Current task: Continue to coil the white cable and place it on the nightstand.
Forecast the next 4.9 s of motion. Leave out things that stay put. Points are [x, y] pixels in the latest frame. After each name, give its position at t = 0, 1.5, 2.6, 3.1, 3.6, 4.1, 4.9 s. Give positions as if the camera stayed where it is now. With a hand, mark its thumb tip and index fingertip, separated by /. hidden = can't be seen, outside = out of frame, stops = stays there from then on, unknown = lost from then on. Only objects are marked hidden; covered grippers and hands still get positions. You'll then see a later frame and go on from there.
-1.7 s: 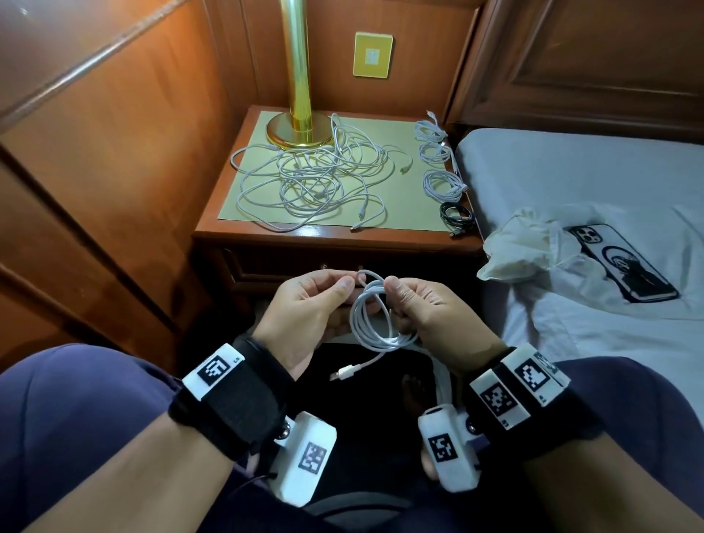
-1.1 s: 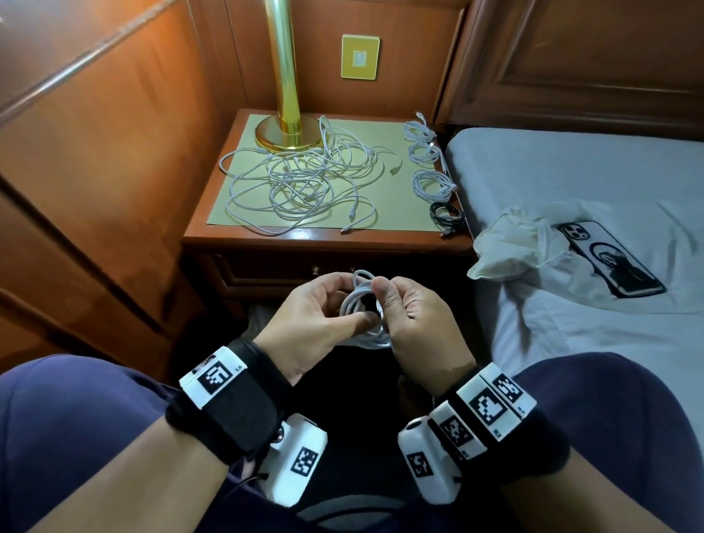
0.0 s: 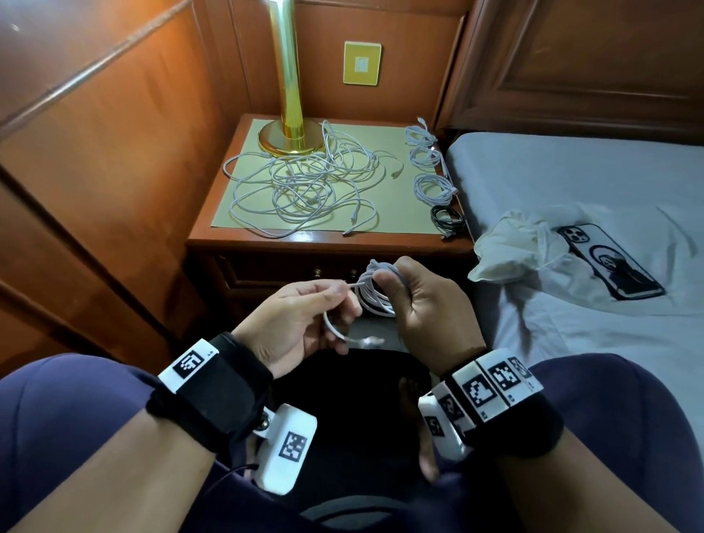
white charging cable: [374, 292] [368, 295] [369, 266] [429, 199] [424, 179] [436, 183] [412, 211]
left hand: [353, 287]/[351, 317] [366, 309]/[372, 308] [379, 304]/[354, 264] [434, 244]/[410, 204] [412, 192]/[404, 180] [419, 182]/[416, 188] [394, 204]/[389, 207]
right hand: [380, 273]/[390, 288] [388, 270]/[387, 302] [396, 236]/[395, 260] [449, 180]/[444, 210] [438, 172]/[436, 194] [451, 178]/[445, 198] [440, 208]/[439, 213]

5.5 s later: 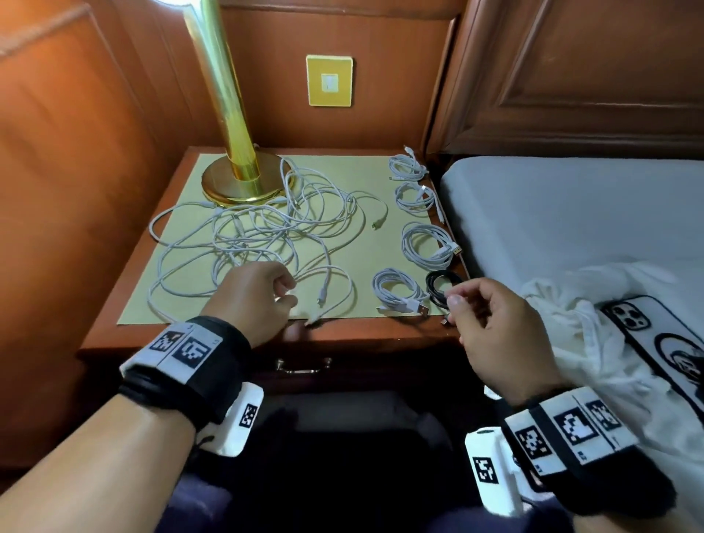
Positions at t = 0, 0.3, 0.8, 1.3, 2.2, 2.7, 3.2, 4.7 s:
white charging cable: hidden hidden [275, 282] [254, 273] [252, 300] [262, 238] [225, 298] [253, 280]
left hand: [293, 295]/[294, 289] [277, 313]/[276, 307] [273, 328]/[267, 316] [243, 298]/[220, 291] [229, 288]/[261, 276] [196, 254]/[193, 251] [126, 218]/[139, 226] [202, 260]/[210, 288]
right hand: [452, 295]/[447, 298] [329, 301]/[335, 299] [328, 299]/[321, 306] [321, 225]/[322, 210] [266, 307]/[290, 277] [349, 196]/[362, 246] [327, 276]/[324, 276] [282, 258]/[275, 293]

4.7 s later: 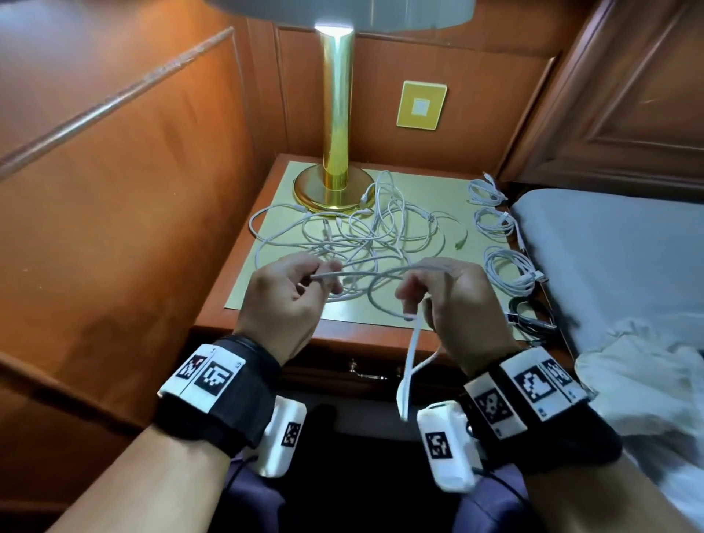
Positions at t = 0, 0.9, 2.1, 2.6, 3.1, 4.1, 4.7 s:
white charging cable: [380, 284] [413, 272] [343, 292] [341, 443] outside outside outside
left hand: [333, 260]/[336, 286] [329, 315]/[361, 291] [261, 236]/[253, 200] [275, 310]/[301, 293] outside outside outside
right hand: [410, 267]/[402, 298] [458, 242]/[439, 210] [379, 301]/[358, 293] [351, 439]/[336, 356] outside outside outside

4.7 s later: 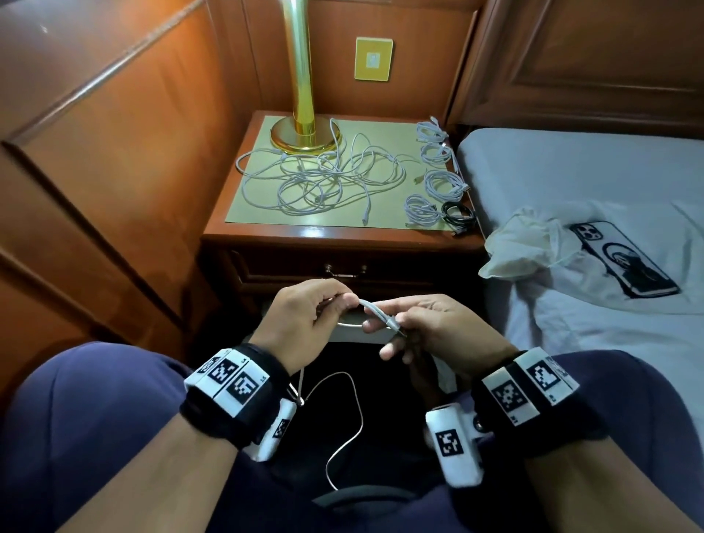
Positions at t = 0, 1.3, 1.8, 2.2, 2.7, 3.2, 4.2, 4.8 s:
white charging cable: [357, 319] [361, 327] [364, 314] [360, 306] [351, 311] [360, 308] [372, 312] [376, 319]
left hand: [350, 295]/[353, 301] [353, 297]/[357, 298] [361, 301]/[357, 319] [341, 272]/[335, 306] [338, 275]/[337, 296] [351, 278]/[350, 287] [357, 295]/[358, 309] [353, 287]/[357, 296]
right hand: [399, 319]/[365, 313] [381, 307]/[359, 316] [387, 308]/[383, 309] [417, 276]/[414, 282] [392, 315]/[383, 307] [382, 319]/[372, 312] [385, 311]/[398, 311] [386, 302]/[374, 314]

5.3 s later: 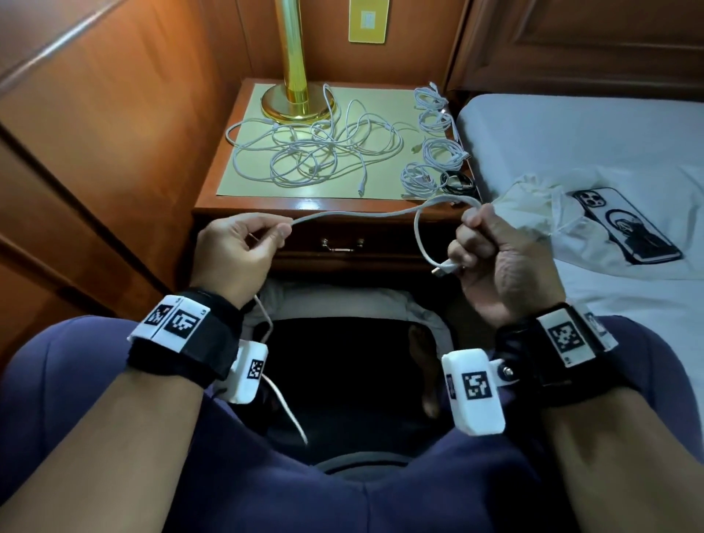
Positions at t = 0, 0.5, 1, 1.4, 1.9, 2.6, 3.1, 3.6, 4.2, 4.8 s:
white charging cable: [435, 225] [386, 281] [408, 269] [456, 241] [396, 266] [447, 245] [400, 272] [419, 268] [396, 264] [424, 255]
left hand: [286, 224]/[291, 221] [363, 281]/[365, 282] [298, 225]/[300, 227] [346, 277]/[342, 283] [372, 284]/[362, 290] [287, 230]/[288, 236] [374, 293]/[371, 303] [299, 235]/[301, 247] [388, 317]/[380, 327] [335, 287]/[320, 313]
right hand: [481, 205]/[477, 225] [394, 259]/[391, 289] [426, 219]/[436, 254] [496, 207]/[498, 245] [397, 241]/[401, 285] [475, 210]/[494, 245] [393, 254]/[394, 290] [431, 223]/[456, 253] [410, 246]/[412, 281] [447, 220]/[441, 250]

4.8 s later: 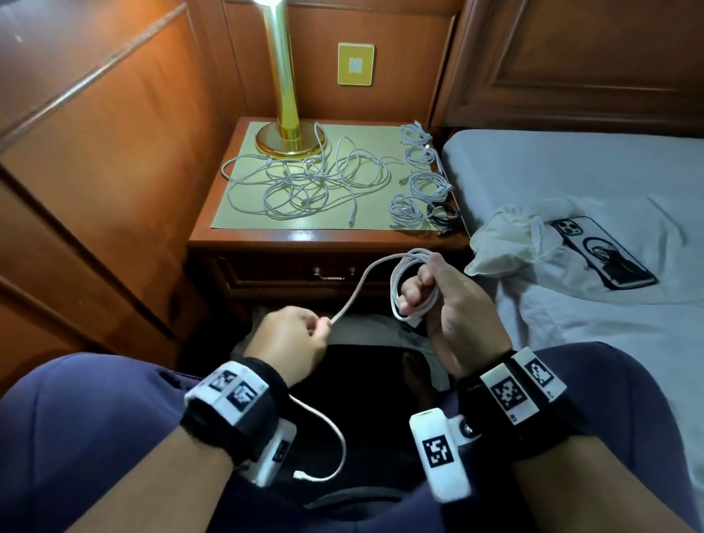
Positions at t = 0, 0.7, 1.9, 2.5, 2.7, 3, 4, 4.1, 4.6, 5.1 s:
white charging cable: [411, 286] [390, 305] [375, 324] [364, 319] [368, 316] [367, 314] [440, 266] [431, 268] [379, 314] [373, 331]
left hand: [326, 317]/[312, 344] [360, 313]/[346, 337] [365, 308]/[366, 303] [373, 317]/[363, 297] [362, 311]/[366, 311] [355, 317]/[372, 300] [314, 311]/[325, 315] [351, 341]/[350, 349] [323, 288]/[325, 293] [348, 302]/[353, 305]
right hand: [432, 253]/[426, 283] [380, 287]/[394, 319] [383, 283]/[411, 311] [373, 271]/[363, 315] [382, 266]/[365, 306] [379, 261]/[372, 303] [475, 231]/[469, 260] [455, 236]/[443, 262] [378, 284]/[378, 320] [378, 278]/[397, 310]

